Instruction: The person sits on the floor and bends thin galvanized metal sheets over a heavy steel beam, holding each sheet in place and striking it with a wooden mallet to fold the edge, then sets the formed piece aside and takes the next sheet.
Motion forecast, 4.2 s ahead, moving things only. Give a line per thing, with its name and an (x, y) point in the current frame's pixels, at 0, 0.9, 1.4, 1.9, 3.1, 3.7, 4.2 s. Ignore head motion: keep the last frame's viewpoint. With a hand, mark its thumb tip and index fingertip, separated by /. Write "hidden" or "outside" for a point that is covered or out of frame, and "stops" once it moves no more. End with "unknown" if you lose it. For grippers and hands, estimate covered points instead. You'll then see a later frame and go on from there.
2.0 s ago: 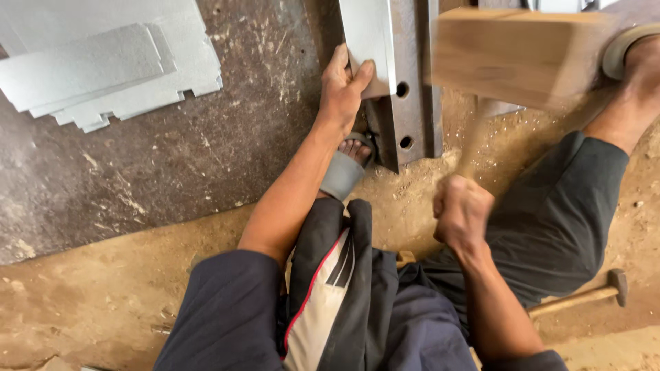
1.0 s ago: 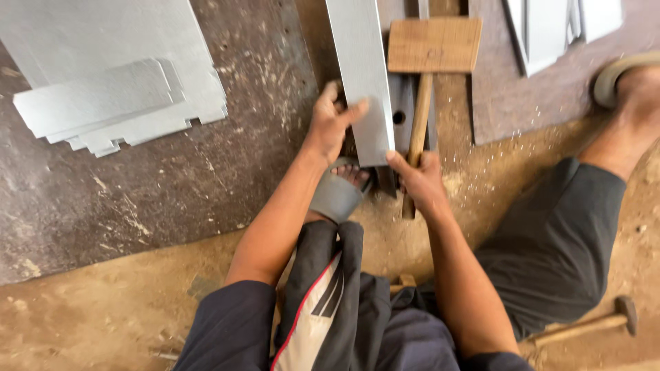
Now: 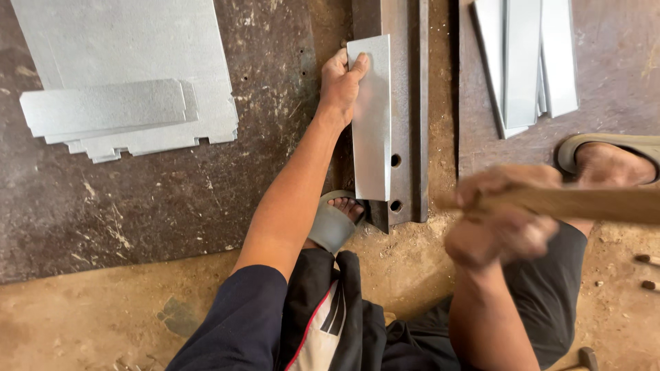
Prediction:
wooden mallet: (614, 204) (569, 135) (589, 217) (446, 46) (576, 180) (429, 144) (525, 213)
galvanized metal strip with folded edges: (371, 118) (369, 115) (368, 116) (368, 115) (365, 117) (365, 125) (365, 142)
left hand: (367, 51)/(372, 49) (366, 49)/(370, 44) (365, 52)/(370, 50) (365, 49)/(370, 47) (373, 178)/(362, 104) (372, 177)/(361, 105) (366, 176)/(356, 111)
right hand: (486, 188)/(489, 183) (481, 239)/(458, 258) (499, 201)/(466, 211) (435, 149)/(421, 175) (503, 222)/(475, 235) (438, 238)/(425, 254) (440, 259)/(421, 276)

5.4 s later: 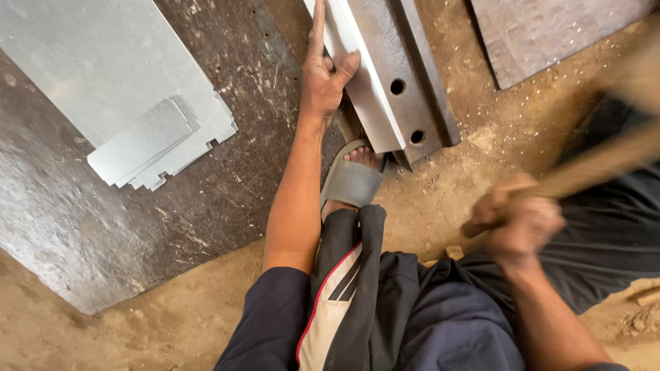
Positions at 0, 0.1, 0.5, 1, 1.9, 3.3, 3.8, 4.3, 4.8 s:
wooden mallet: (624, 129) (448, 87) (505, 14) outside outside (528, 71) (526, 77) stops
galvanized metal strip with folded edges: (358, 72) (356, 67) (357, 61) (352, 60) (351, 61) (354, 58) (437, 65) hidden hidden
left hand: (360, 59)/(320, 3) (360, 58)/(320, 1) (361, 56)/(320, 3) (362, 54)/outside (359, 51)/outside (375, 42)/(312, 9) (450, 82)/(405, 20) (439, 83)/(443, 66) (236, 95)/(216, 72)
right hand: (498, 196)/(489, 211) (482, 183)/(476, 203) (494, 141)/(473, 166) (477, 97)/(461, 133) (439, 54)/(436, 82) (488, 158)/(495, 167) (446, 132)/(468, 91) unknown

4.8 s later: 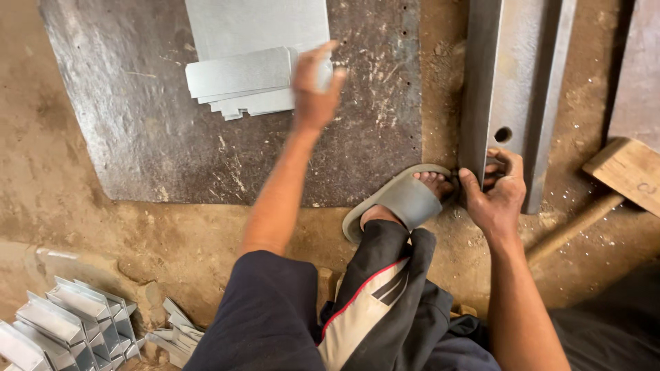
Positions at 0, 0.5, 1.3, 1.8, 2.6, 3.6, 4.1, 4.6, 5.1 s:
wooden mallet: (627, 183) (627, 183) (627, 183) (627, 183) (641, 155) outside (624, 132) (561, 148) (557, 128)
galvanized metal strip with clipped corners: (238, 73) (239, 75) (401, 129) (416, 126) (415, 123) (417, 124) (421, 121) stops
left hand: (341, 72)/(337, 45) (273, 88)/(263, 37) (428, 161)/(425, 119) (467, 168)/(481, 92) (458, 163)/(479, 99) stops
right hand: (463, 171)/(491, 152) (472, 170)/(498, 156) (475, 159)/(497, 138) (490, 148)/(496, 150) (559, 240)/(529, 257) (541, 266)/(527, 262) (549, 226)/(523, 245) (526, 235)/(507, 255) (529, 222)/(516, 238)

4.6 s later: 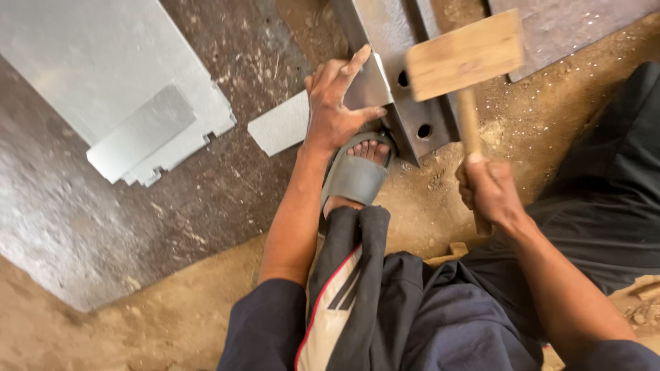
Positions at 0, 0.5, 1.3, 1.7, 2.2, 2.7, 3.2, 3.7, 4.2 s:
wooden mallet: (464, 66) (451, 48) (416, 9) outside outside (451, 77) (571, 69) outside (544, 44)
galvanized metal strip with clipped corners: (319, 107) (317, 104) (271, 69) (327, 103) (320, 110) stops
left hand: (384, 119)/(368, 53) (383, 120)/(368, 50) (273, 98)/(272, 84) (341, 131)/(350, 129) (394, 118)/(370, 47) stops
right hand: (474, 158)/(467, 183) (469, 146)/(467, 165) (428, 110)/(425, 128) (401, 93)/(409, 97) (425, 111)/(440, 116) (479, 162)/(473, 192) (515, 191)/(493, 196) (521, 208)/(497, 202) (495, 166)/(479, 189)

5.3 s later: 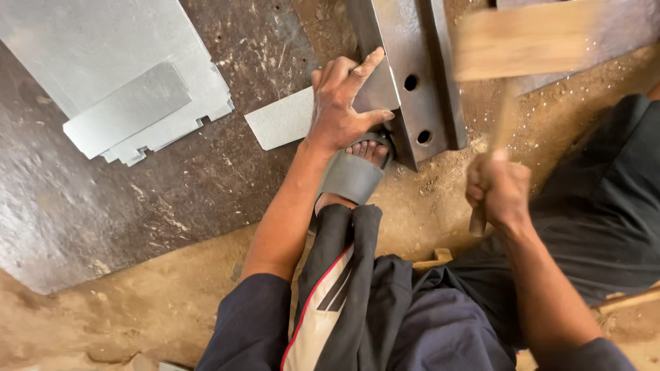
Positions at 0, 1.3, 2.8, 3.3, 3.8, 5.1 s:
wooden mallet: (521, 52) (426, 5) (544, 110) (603, 48) (478, 77) outside
galvanized metal strip with clipped corners: (321, 104) (366, 48) (366, 39) (364, 37) (365, 34) (368, 46)
left hand: (389, 123)/(379, 55) (414, 59)/(364, 1) (383, 21)/(351, 1) (380, 26)/outside (389, 11)/outside (393, 35)/outside
right hand: (487, 157)/(472, 186) (405, 105)/(412, 114) (464, 187)/(467, 196) (519, 166)/(491, 189) (477, 164)/(472, 190) (466, 45)/(454, 81)

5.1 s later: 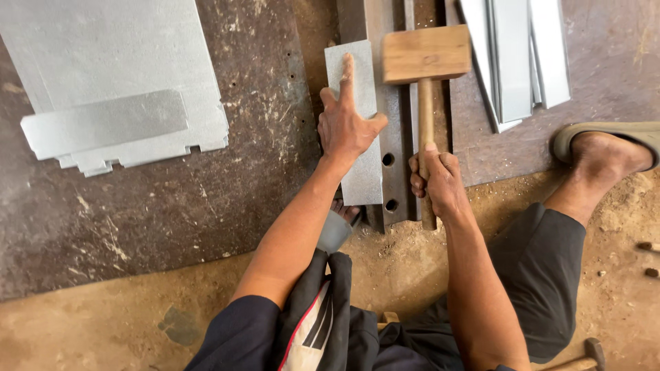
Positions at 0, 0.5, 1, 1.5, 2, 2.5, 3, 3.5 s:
wooden mallet: (426, 65) (446, 43) (595, 111) (469, 48) (415, 93) (417, 118) (437, 67) (565, 152)
galvanized metal strip with clipped corners: (356, 124) (356, 121) (357, 120) (359, 121) (358, 122) (354, 110) (353, 98) (355, 113)
left hand: (376, 120)/(343, 57) (379, 116)/(344, 53) (379, 119)/(350, 58) (381, 119)/(357, 55) (389, 119)/(350, 69) (364, 115)/(354, 87) (363, 103)/(354, 76) (359, 111)/(351, 86)
right hand: (431, 142)/(419, 166) (418, 149)/(420, 168) (492, 168)/(453, 177) (431, 150)/(430, 156) (387, 179)/(397, 196) (402, 188)/(401, 207) (424, 157)/(418, 189) (476, 239)/(452, 239)

